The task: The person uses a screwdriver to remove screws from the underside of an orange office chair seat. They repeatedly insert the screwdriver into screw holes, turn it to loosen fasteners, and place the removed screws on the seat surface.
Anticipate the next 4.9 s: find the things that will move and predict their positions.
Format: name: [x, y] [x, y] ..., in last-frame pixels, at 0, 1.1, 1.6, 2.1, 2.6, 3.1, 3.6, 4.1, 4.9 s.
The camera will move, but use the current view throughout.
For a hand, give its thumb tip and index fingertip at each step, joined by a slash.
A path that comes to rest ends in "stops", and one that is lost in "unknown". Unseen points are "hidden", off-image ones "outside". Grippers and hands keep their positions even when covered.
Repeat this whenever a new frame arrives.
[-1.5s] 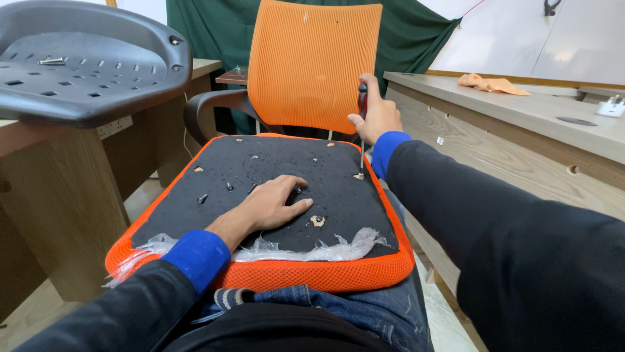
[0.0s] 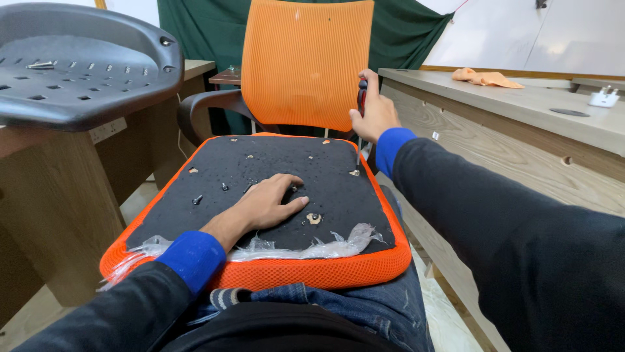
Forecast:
red and black screwdriver: [360, 110] [364, 109] [360, 109] [370, 109] [357, 109] [356, 108] [349, 106] [348, 107] [376, 113]
right hand: [353, 115]/[363, 72] [357, 117]/[368, 71] [355, 119]/[363, 75] [360, 120]/[376, 74] [350, 120]/[358, 77] [350, 122]/[358, 78] [346, 121]/[352, 76] [345, 121]/[348, 73] [368, 122]/[386, 79]

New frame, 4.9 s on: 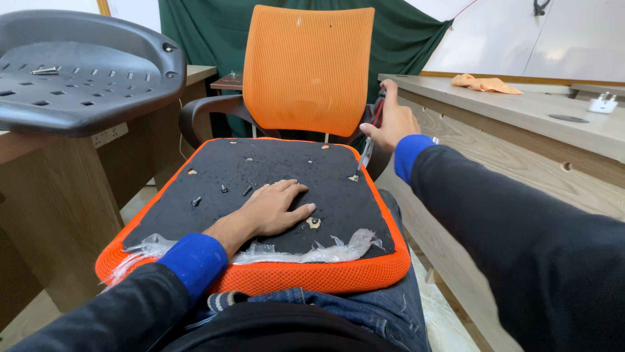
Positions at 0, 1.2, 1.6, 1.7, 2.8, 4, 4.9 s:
red and black screwdriver: [376, 118] [364, 115] [363, 115] [362, 116] [359, 114] [365, 113] [347, 113]
right hand: [367, 128]/[385, 84] [354, 126]/[366, 79] [353, 125]/[367, 80] [351, 123]/[365, 79] [358, 127]/[363, 80] [357, 120]/[370, 76] [343, 124]/[348, 81]

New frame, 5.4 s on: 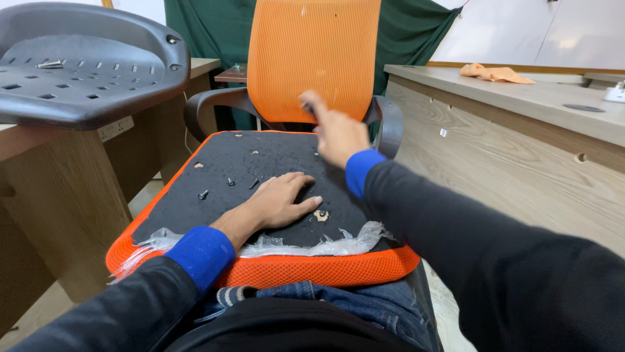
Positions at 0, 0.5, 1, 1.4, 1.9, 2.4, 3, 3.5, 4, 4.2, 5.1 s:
red and black screwdriver: [314, 115] [331, 162] [329, 177] [330, 180] [322, 194] [330, 195] [330, 195] [330, 195] [330, 195] [330, 195] [344, 101]
orange seat cushion with black underside: [270, 198] [279, 195] [279, 195] [279, 195] [279, 195] [279, 195] [279, 195] [279, 195] [286, 195] [281, 195] [282, 200]
silver screw: hidden [309, 184] [304, 183] [300, 182] [295, 181] [298, 182] [339, 147] [330, 166] [322, 164] [318, 155] [318, 157]
left hand: [317, 202]/[309, 180] [304, 190]/[305, 178] [304, 191]/[303, 186] [304, 192]/[296, 193] [294, 182]/[291, 171] [295, 181]/[291, 166] [304, 172]/[298, 155] [305, 165]/[299, 152] [309, 172]/[311, 160] [308, 173]/[312, 162] [303, 180]/[320, 167]
right hand: [321, 135]/[311, 100] [333, 172]/[337, 155] [323, 188]/[324, 158] [314, 183]/[324, 173] [315, 177]/[321, 179] [299, 181]/[304, 178] [341, 140]/[339, 144] [335, 157]/[332, 157] [322, 152]/[326, 157] [320, 146]/[324, 158] [347, 115]/[348, 93]

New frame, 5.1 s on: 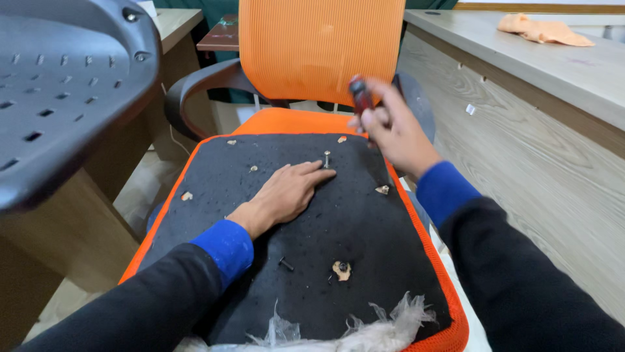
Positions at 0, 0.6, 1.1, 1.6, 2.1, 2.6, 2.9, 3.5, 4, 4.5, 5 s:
red and black screwdriver: [364, 108] [345, 77] [336, 69] [346, 72] [352, 74] [339, 74] [335, 72] [335, 74] [341, 75] [337, 77] [327, 73]
orange seat cushion with black underside: [291, 233] [288, 237] [284, 231] [294, 221] [287, 219] stops
silver screw: [327, 159] [320, 158] [319, 156] [327, 149] stops
left hand: [311, 189]/[330, 171] [309, 189]/[325, 161] [307, 189]/[325, 160] [311, 183]/[324, 157] [331, 156]/[327, 147] [327, 153]/[325, 144] [326, 149]/[325, 143] [326, 149]/[325, 144] [326, 149]/[324, 144] [326, 151]/[324, 146] [326, 156]/[324, 148]
right hand: [365, 117]/[365, 83] [346, 71]/[369, 26] [338, 69]/[358, 20] [348, 77]/[370, 30] [352, 78]/[380, 41] [335, 86]/[360, 43] [332, 85]/[356, 44] [327, 88]/[353, 45] [334, 85]/[365, 45] [330, 88]/[360, 49] [327, 89]/[340, 40]

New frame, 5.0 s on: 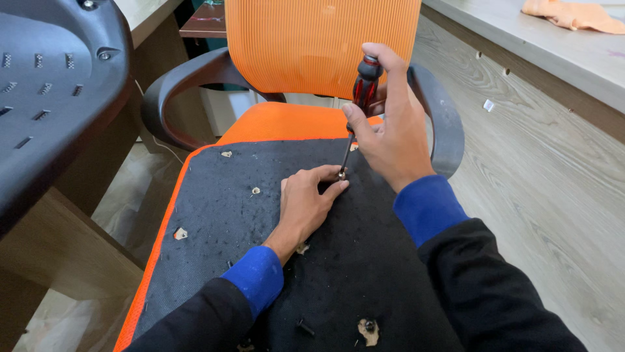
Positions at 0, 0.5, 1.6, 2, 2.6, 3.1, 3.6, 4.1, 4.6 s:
left hand: [345, 182]/[342, 170] [342, 197]/[333, 184] [356, 209]/[344, 180] stops
right hand: [351, 108]/[372, 48] [352, 102]/[377, 44] [347, 98]/[369, 43] [351, 102]/[378, 48] [342, 100]/[360, 43] [349, 113]/[376, 50] [348, 105]/[368, 31] [352, 106]/[376, 35] [344, 113]/[363, 47]

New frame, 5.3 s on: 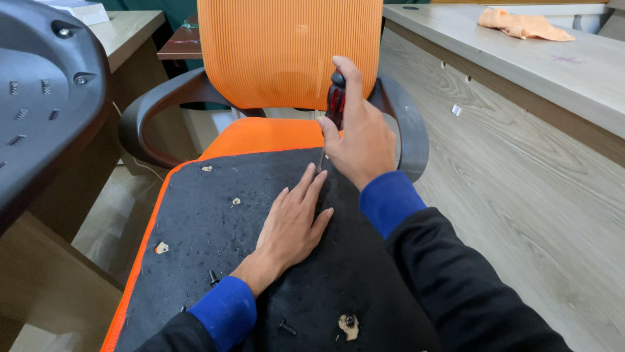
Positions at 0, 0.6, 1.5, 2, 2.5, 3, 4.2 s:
left hand: [330, 211]/[321, 173] [330, 214]/[322, 177] [331, 215]/[321, 187] [331, 215]/[323, 190] [329, 216]/[322, 192] [329, 216]/[322, 192] [331, 216]/[318, 170]
right hand: [323, 122]/[344, 63] [319, 110]/[337, 47] [316, 121]/[333, 58] [321, 113]/[340, 52] [325, 118]/[341, 57] [322, 122]/[342, 64] [316, 114]/[332, 53]

